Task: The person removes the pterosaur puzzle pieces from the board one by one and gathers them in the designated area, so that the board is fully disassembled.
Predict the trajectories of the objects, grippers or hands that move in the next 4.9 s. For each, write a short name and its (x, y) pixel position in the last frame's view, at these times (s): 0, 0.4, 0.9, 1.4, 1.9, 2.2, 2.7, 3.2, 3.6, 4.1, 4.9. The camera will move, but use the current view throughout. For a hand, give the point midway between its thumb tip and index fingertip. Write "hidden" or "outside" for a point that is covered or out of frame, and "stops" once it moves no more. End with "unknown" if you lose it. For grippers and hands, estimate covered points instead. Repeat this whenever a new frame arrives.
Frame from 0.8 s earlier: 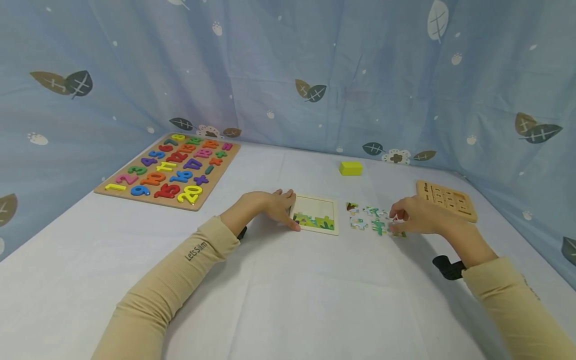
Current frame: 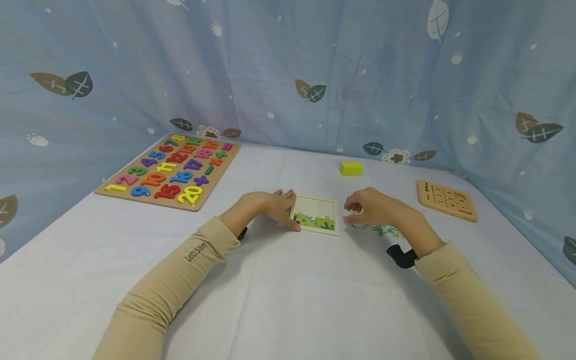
green corner puzzle piece with dark patch: (301, 219) (301, 219) (300, 217) (300, 216) (302, 217) (303, 216) (300, 215) (301, 215) (301, 216) (300, 215) (319, 218)
right hand: (344, 218) (316, 217) (297, 221) (294, 228) (294, 227) (299, 227) (297, 223) (298, 222) (299, 226) (298, 224) (319, 225)

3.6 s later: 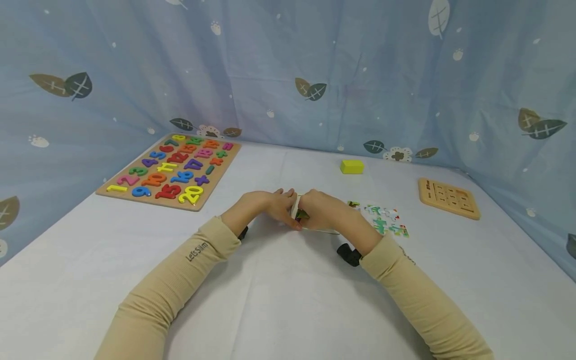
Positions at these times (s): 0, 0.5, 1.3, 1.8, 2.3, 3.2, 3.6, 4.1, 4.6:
green corner puzzle piece with dark patch: (301, 215) (301, 214) (320, 217) (352, 227) (360, 236) (361, 242) stops
right hand: (300, 225) (299, 224) (320, 224) (350, 237) (362, 245) (351, 234) (324, 224) (309, 228) (311, 228)

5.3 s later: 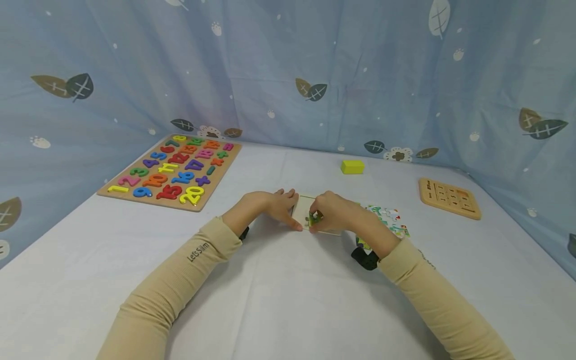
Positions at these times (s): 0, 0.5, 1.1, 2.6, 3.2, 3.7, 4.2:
green puzzle piece with light blue patch: (314, 217) (321, 217) (345, 218) (385, 244) stops
right hand: (309, 227) (315, 225) (340, 230) (380, 249) (336, 223) (325, 224) (326, 226)

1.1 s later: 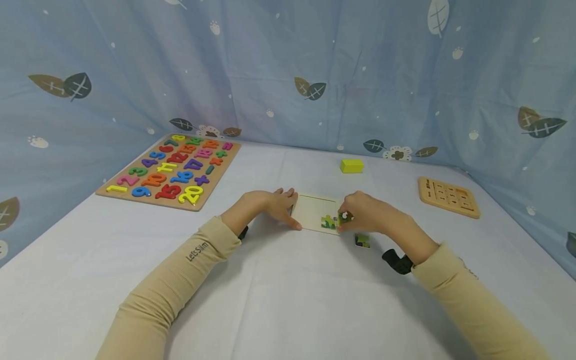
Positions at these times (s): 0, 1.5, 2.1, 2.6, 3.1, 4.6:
green puzzle piece with light blue patch: (345, 217) (384, 243) (383, 245) (383, 245) (383, 245) hidden
right hand: (339, 229) (380, 248) (335, 222) (325, 223) stops

